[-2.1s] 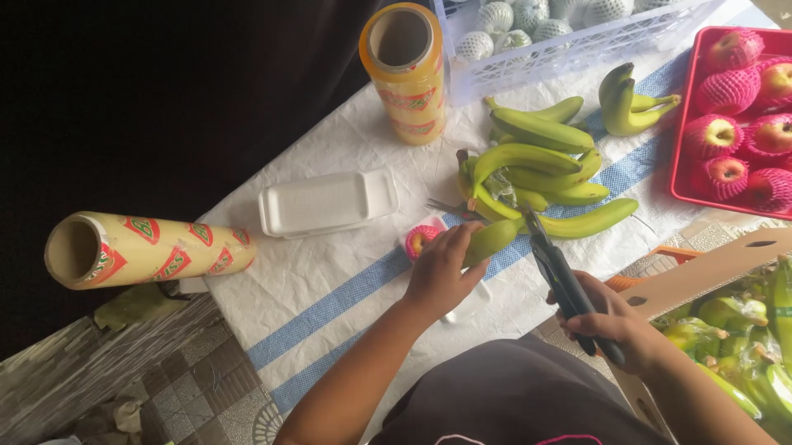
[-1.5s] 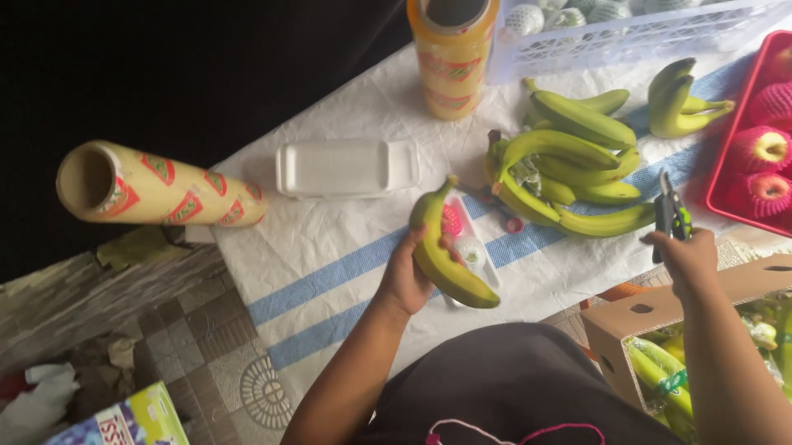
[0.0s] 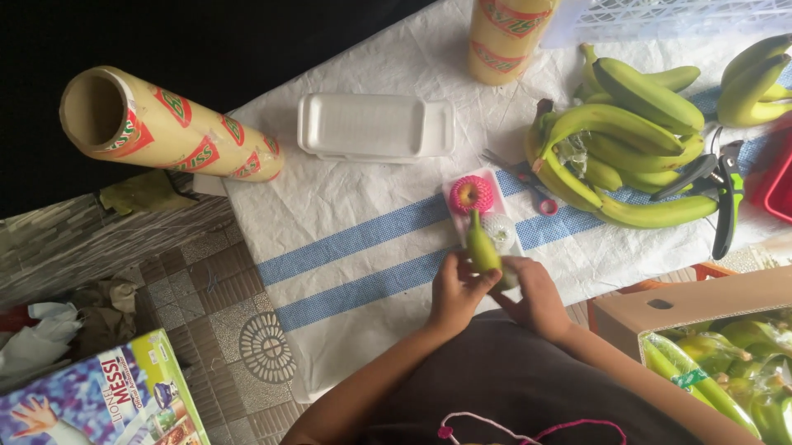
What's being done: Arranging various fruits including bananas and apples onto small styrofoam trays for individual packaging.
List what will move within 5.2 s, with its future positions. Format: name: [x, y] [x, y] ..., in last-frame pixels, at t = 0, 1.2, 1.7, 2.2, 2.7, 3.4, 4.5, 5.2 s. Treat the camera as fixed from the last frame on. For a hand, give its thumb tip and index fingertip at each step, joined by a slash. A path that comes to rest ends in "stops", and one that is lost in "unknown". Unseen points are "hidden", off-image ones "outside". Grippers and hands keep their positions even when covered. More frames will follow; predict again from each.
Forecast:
green banana: [483, 250] [523, 237] [517, 242] [512, 241] [514, 243] [352, 253] [285, 242] [284, 242]
small white foam tray: [483, 222] [483, 222] [483, 222] [483, 222] [487, 238] [341, 263] [275, 249] [280, 254]
apple in pink foam net: [470, 195] [473, 198] [471, 198] [469, 199] [469, 199] [303, 231] [235, 218] [237, 214]
guava in white foam net: [497, 232] [497, 232] [497, 232] [485, 238] [484, 241] [326, 263] [259, 246] [267, 251]
left hand: [499, 271]/[474, 254] [472, 216]/[438, 189] [468, 214]/[446, 195] [477, 230]/[455, 225] [465, 213]/[462, 217] [267, 248]/[302, 250] [278, 254]/[239, 238] [252, 215]/[228, 198]
right hand: [489, 293]/[500, 257] [521, 247]/[536, 227] [513, 251]/[530, 233] [507, 248]/[527, 226] [511, 256]/[519, 232] [366, 268]/[368, 239] [324, 192]/[320, 158] [285, 229]/[296, 212]

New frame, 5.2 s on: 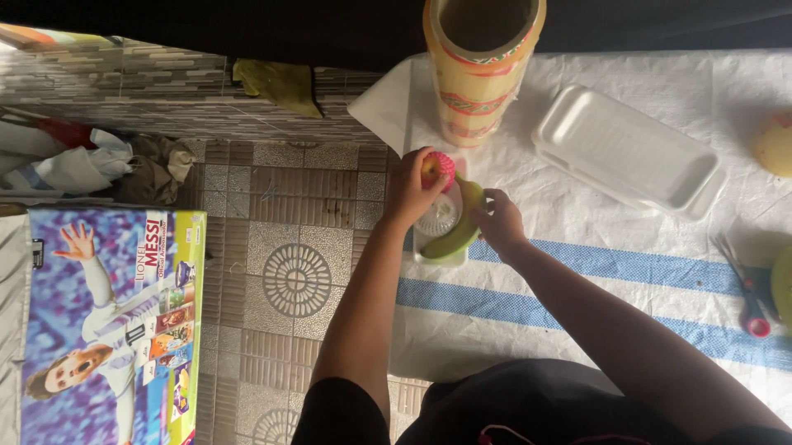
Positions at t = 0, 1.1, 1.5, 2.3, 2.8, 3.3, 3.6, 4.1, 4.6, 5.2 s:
small white foam tray: [625, 148] [712, 131] [585, 263] [568, 237] stops
green banana: outside outside outside outside outside outside outside outside outside [753, 330]
left hand: [449, 179]/[433, 149] [501, 262]/[490, 235] [575, 264]/[568, 242] outside outside outside outside outside outside outside
right hand: [474, 210]/[485, 195] [665, 157]/[729, 97] [548, 330]/[615, 265] outside outside outside outside outside outside outside

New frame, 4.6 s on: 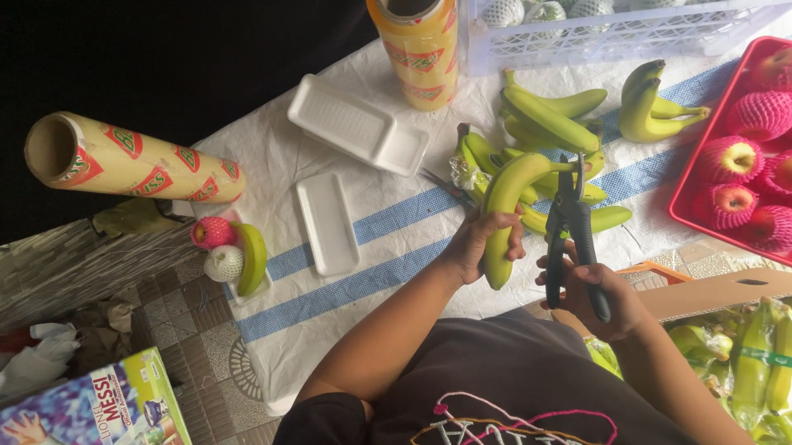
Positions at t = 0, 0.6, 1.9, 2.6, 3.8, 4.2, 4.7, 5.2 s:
black and green pruning shears: [569, 229] [531, 194] [519, 177] stops
green banana: [502, 206] [440, 224] [340, 217] [346, 213] [347, 220] stops
apple in pink foam net: [781, 173] [781, 173] [781, 173] outside [511, 215] [499, 219] [497, 225] [554, 237]
left hand: [519, 215]/[521, 210] [437, 224]/[445, 218] [333, 223]/[329, 217] [349, 224]/[325, 216] [519, 241]/[486, 177] [508, 245]/[477, 181] [499, 250]/[472, 188] [536, 207]/[561, 200]
right hand: [581, 276]/[545, 244] [525, 240]/[560, 217] outside [757, 177]/outside [531, 224]/[519, 184] [538, 220]/[515, 173] [541, 232]/[505, 178] [652, 219]/[574, 195]

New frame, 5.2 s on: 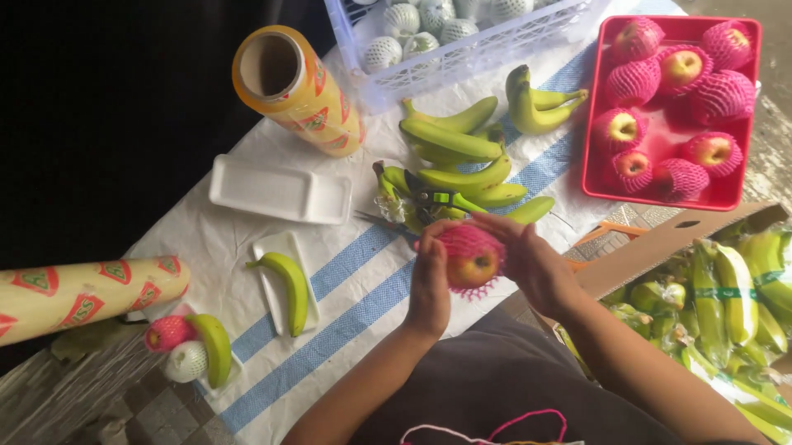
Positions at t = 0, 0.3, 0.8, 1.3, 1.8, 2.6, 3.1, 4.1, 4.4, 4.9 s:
green banana: [293, 283] [293, 283] [293, 283] [293, 283] [293, 283] [293, 283] [293, 283] [279, 270] [295, 278] [253, 265]
apple in pink foam net: [469, 256] [516, 243] [509, 243] [658, 133] [662, 128] [662, 128] [662, 128] hidden hidden hidden
apple in pink foam net: [619, 129] [619, 129] [619, 129] [619, 129] [616, 128] [471, 212] [405, 245] [271, 260] [268, 251] [257, 286]
left hand: [430, 243]/[457, 226] [501, 278]/[469, 206] [486, 241]/[495, 203] [505, 250]/[499, 229] [492, 259]/[489, 249] [446, 205]/[457, 193] [352, 245]/[382, 217] [303, 304]/[279, 295] [298, 306]/[279, 286] [260, 298]/[235, 285]
right hand: [532, 226]/[471, 214] [530, 281]/[547, 216] [523, 282]/[529, 206] [648, 153]/[683, 105] [591, 148]/[631, 117] [468, 217]/[473, 184] [450, 194]/[420, 188] [262, 259]/[263, 251] [256, 258]/[258, 238] [263, 303]/[231, 283]

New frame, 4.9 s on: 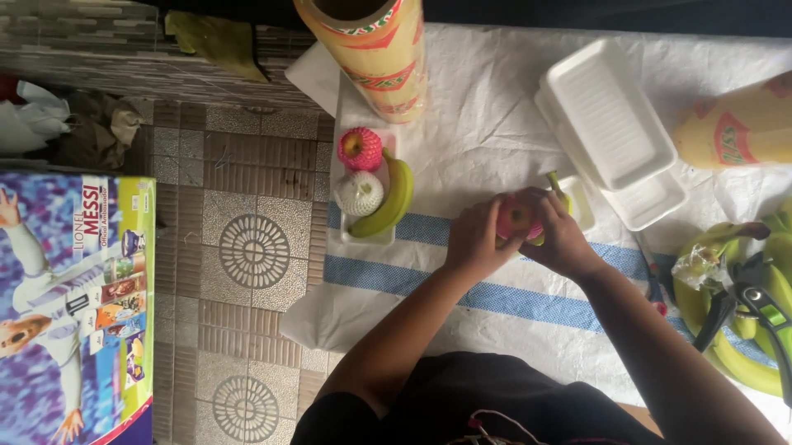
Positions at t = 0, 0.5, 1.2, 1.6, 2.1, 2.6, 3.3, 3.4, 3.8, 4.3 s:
green banana: [557, 204] [549, 236] [553, 239] [554, 239] [564, 238] [576, 237] [548, 239] stops
apple in pink foam net: [519, 216] [521, 215] [549, 205] [551, 207] [541, 207] [564, 204] [569, 202] [572, 204] [550, 205] [550, 205]
left hand: [526, 237]/[507, 197] [525, 241]/[514, 191] [543, 230]/[556, 177] [548, 232]/[567, 180] [530, 241]/[553, 168] [577, 224]/[569, 170] [574, 230]/[594, 175] [580, 239]/[591, 167] [523, 268]/[522, 201] [511, 270]/[500, 206]
right hand: [511, 237]/[515, 196] [553, 205]/[569, 197] [568, 218]/[584, 214] [585, 220]/[590, 212] [524, 224]/[564, 176] [563, 231]/[593, 190] [595, 248]/[619, 224] [648, 261]/[677, 238] outside outside

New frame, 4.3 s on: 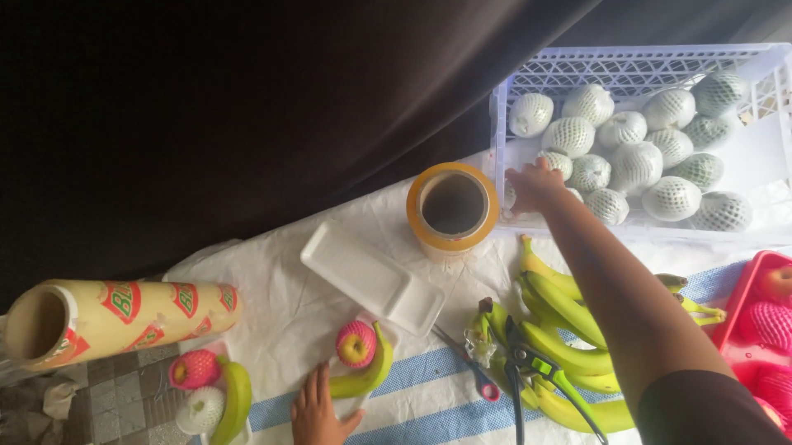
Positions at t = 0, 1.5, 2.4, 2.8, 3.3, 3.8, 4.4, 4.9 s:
small white foam tray: [351, 377] [351, 377] [351, 377] [351, 377] [360, 388] [347, 381] [272, 371] [275, 375]
green banana: [368, 376] [368, 376] [368, 376] [376, 385] [383, 385] [362, 388] [290, 370] [292, 357]
apple in pink foam net: [356, 344] [356, 344] [356, 344] [356, 344] [356, 344] [339, 348] [253, 346] [252, 343]
guava in white foam net: [512, 194] [307, 395] [302, 397] [319, 390] [325, 401] [321, 398] [257, 389] [261, 382]
small white foam tray: [356, 268] [356, 268] [356, 268] [356, 268] [356, 268] [356, 268] [356, 268] [348, 252]
left hand: [364, 413]/[323, 364] [345, 436]/[304, 402] [323, 415]/[288, 386] [333, 414]/[309, 372] [345, 438]/[311, 385] outside/[301, 409] [302, 410]/[239, 414] [307, 405]/[245, 409]
right hand: [513, 214]/[509, 178] [300, 393]/[310, 364] [384, 350]/[372, 329] [370, 371]/[384, 345] [374, 373]/[385, 343] [345, 367]/[375, 339] [254, 341]/[276, 320] [331, 311]/[342, 255]

